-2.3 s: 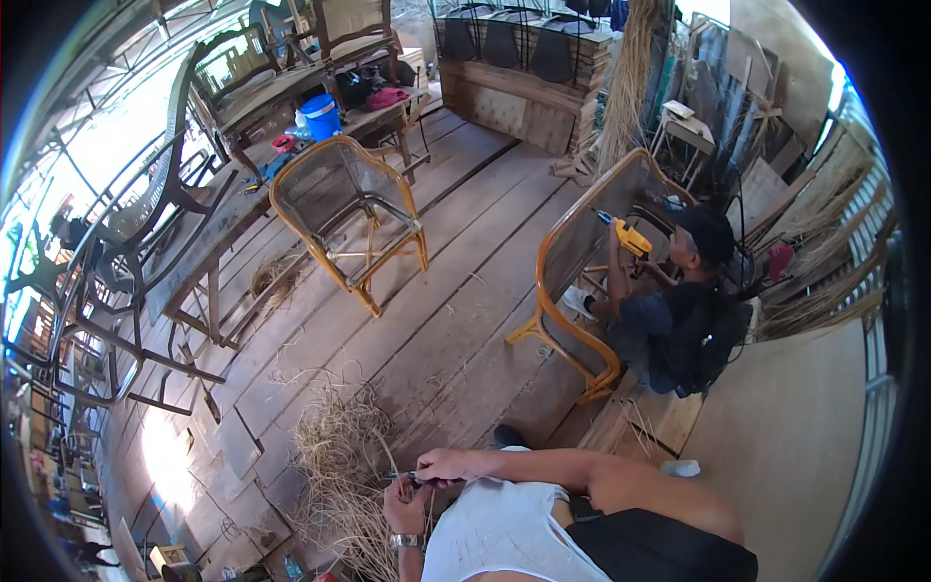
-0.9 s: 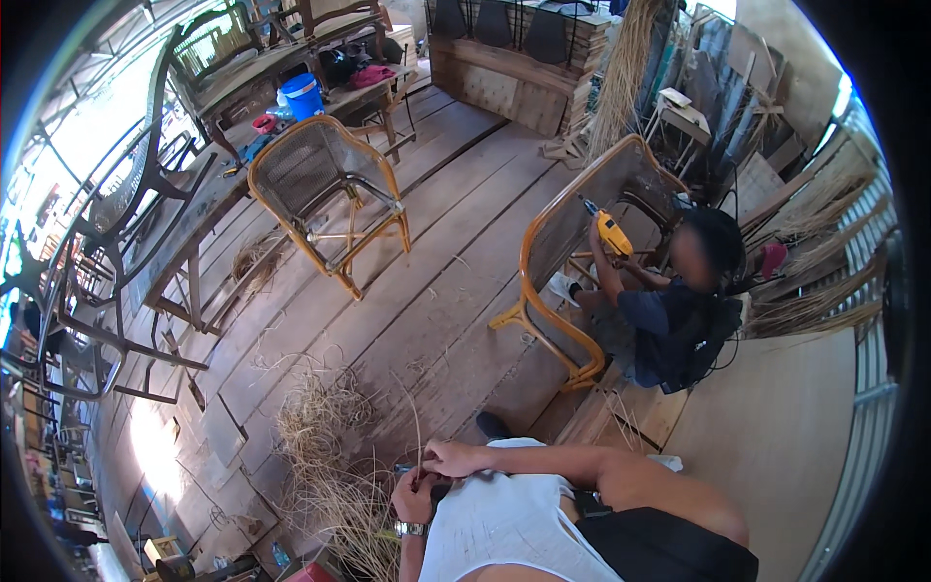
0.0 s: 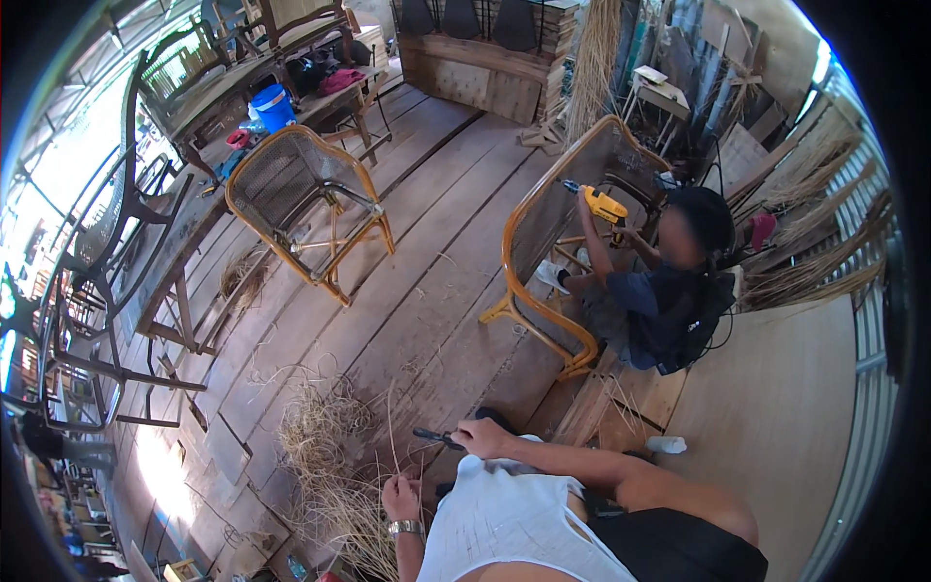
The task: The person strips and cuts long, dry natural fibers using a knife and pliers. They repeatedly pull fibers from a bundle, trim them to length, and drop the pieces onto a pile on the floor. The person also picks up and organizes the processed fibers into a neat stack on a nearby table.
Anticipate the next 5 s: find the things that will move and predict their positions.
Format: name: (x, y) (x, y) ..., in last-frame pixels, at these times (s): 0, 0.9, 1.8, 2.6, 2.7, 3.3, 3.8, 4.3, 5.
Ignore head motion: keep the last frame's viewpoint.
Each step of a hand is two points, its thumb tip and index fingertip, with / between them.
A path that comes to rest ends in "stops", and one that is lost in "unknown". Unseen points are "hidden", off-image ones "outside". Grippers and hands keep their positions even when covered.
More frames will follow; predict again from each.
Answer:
black-handled shears: (438, 436) (444, 354) (427, 406) (407, 433) (406, 435) (411, 440) (401, 459) (428, 370) (422, 447)
thin rattan fiber strand: (391, 434) hidden (433, 432) (420, 416) (417, 420) (427, 429) (415, 438) (424, 434) (436, 428)
left hand: (403, 476)/(408, 475) outside (413, 413)/(419, 412) (424, 449)/(435, 447) (420, 451)/(435, 451) (426, 452)/(425, 452) (424, 459)/(421, 468) outside (443, 453)/(441, 462)
right hand: (452, 437)/(461, 439) (461, 354)/(469, 351) (447, 402)/(450, 405) (424, 424)/(434, 430) (423, 427)/(433, 435) (427, 431)/(438, 439) (422, 448)/(435, 453) (441, 364)/(455, 370) (437, 447)/(452, 450)

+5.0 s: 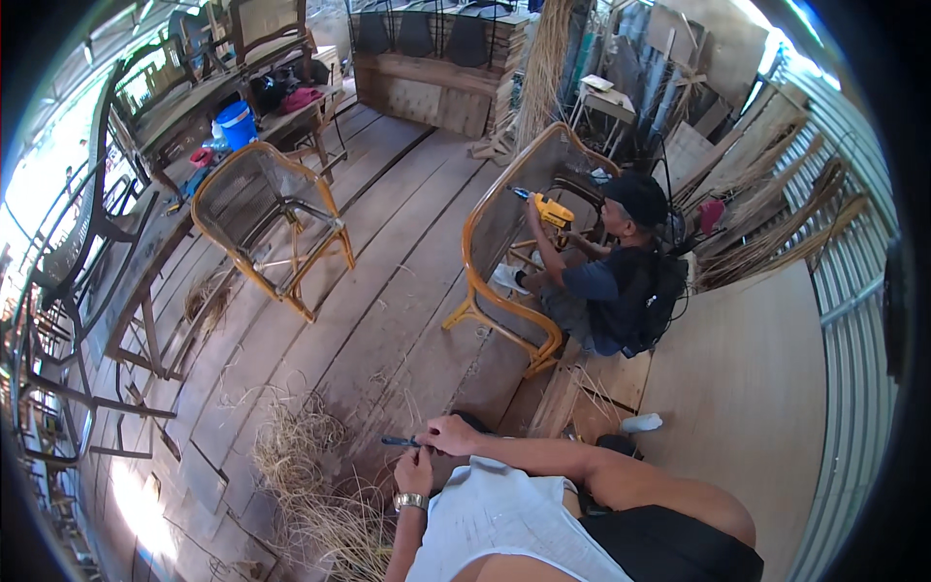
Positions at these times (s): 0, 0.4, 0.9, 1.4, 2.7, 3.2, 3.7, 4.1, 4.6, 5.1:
black-handled shears: (403, 441) (406, 412) (411, 311) (381, 428) (394, 422) (418, 387) (335, 480) (329, 528) (359, 515) (468, 498)
thin rattan fiber strand: (415, 422) (399, 491) hidden hidden (444, 573) (371, 465) (348, 493) (318, 508) (381, 511) (451, 495)
left hand: (424, 447)/(423, 457) (406, 521)/(402, 530) outside (372, 579)/(373, 581) (462, 566)/(463, 563) (384, 512)/(396, 505) (363, 522)/(367, 516) (331, 523)/(326, 512) (363, 499)/(352, 491) (458, 477)/(447, 474)
right hand: (418, 439)/(432, 441) (415, 408)/(429, 410) (423, 310)/(432, 313) (383, 419)/(394, 419) (389, 410)/(400, 407) (420, 375)/(431, 375) (351, 470)/(354, 465) (336, 522)/(328, 518) (359, 502)/(359, 496) (461, 485)/(454, 489)

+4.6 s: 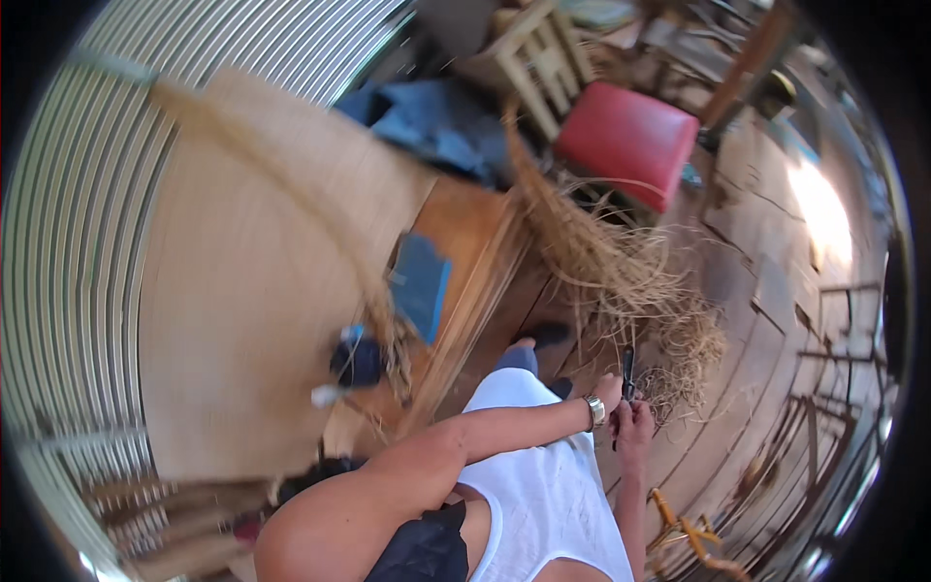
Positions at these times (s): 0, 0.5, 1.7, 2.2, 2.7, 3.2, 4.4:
black-handled shears: (627, 380) (511, 387) (521, 382) stops
thin rattan fiber strand: (604, 364) (530, 368) (517, 370) (484, 382) (433, 398) (438, 386) (445, 408)
left hand: (621, 378)/(632, 389) (522, 389)/(533, 394) (533, 389)/(545, 388) (492, 398)/(495, 403) (421, 405)/(421, 411) (419, 389)/(416, 395) (411, 404)/(405, 412)
right hand: (625, 400)/(625, 404) (519, 408)/(526, 398) (523, 399)/(532, 380) (524, 392)/(534, 394) (522, 394)/(531, 395) (524, 404)/(533, 404) (522, 400)/(533, 404)

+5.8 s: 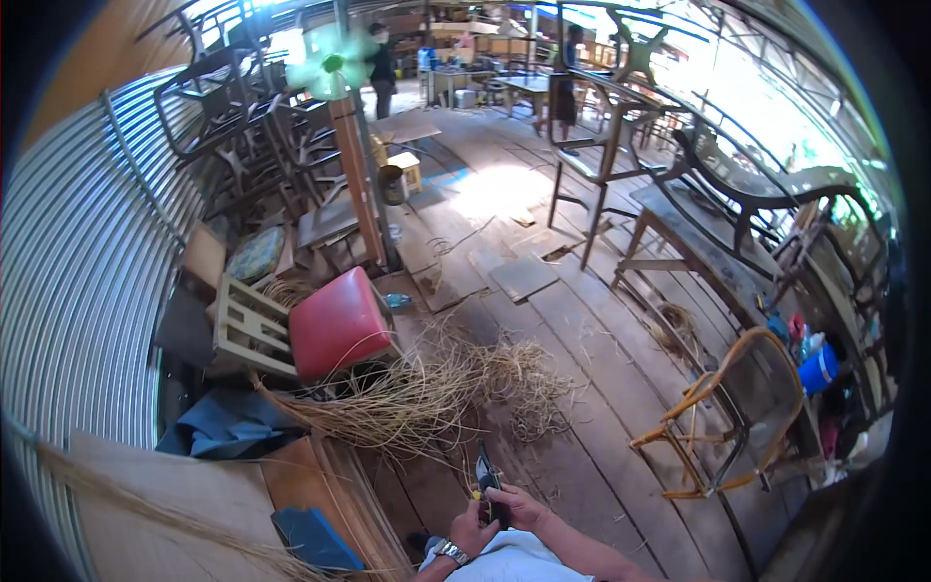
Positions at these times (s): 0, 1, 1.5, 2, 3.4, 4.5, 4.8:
black-handled shears: (487, 479) (526, 473) (579, 437) (642, 401) (729, 276) stops
yellow and green handled pliers: (476, 495) (526, 491) (590, 445) (662, 397) (729, 375) (646, 311) (616, 305)
left hand: (500, 521)/(486, 506) (520, 487)/(520, 479) (571, 443)/(570, 444) (667, 394)/(666, 394) (707, 272)/(703, 274) (600, 306)/(596, 305) (597, 307)/(589, 314)
right hand: (492, 491)/(479, 489) (527, 479)/(519, 481) (592, 436)/(583, 442) (666, 387)/(657, 392) (728, 368)/(726, 372) (643, 314)/(642, 318) (612, 314)/(613, 315)

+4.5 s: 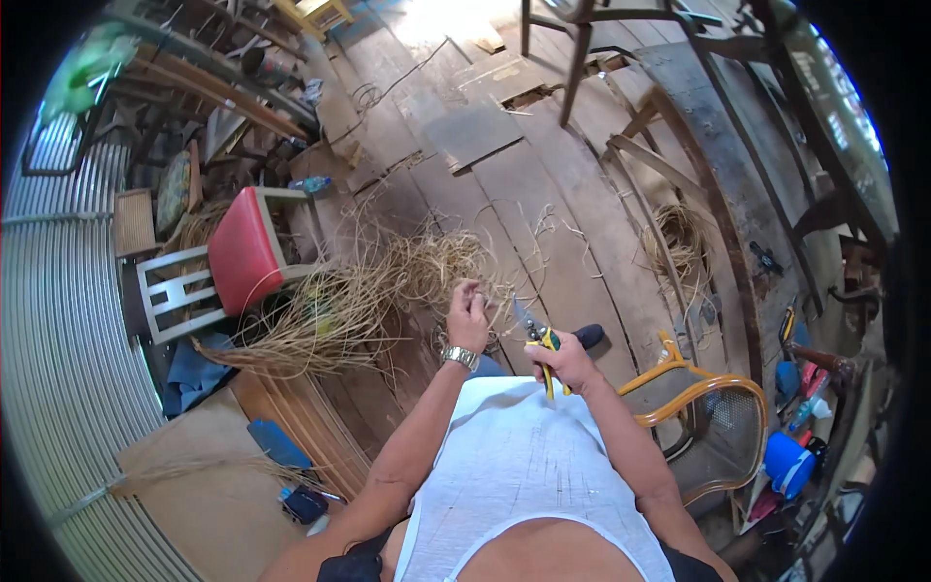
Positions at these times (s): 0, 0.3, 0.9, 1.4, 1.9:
yellow and green handled pliers: (541, 343) (474, 337) (431, 322) (421, 329) (426, 301)
thin rattan fiber strand: (492, 298) (446, 314) (380, 316) (384, 342) (430, 340)
left hand: (480, 293)/(479, 284) (449, 322)/(445, 318) (369, 325)/(363, 315) (372, 346)/(367, 338) (420, 353)/(409, 335)
right hand: (529, 351)/(532, 348) (458, 354)/(466, 348) (431, 339)/(436, 333) (421, 336)/(431, 338) (431, 295)/(423, 312)

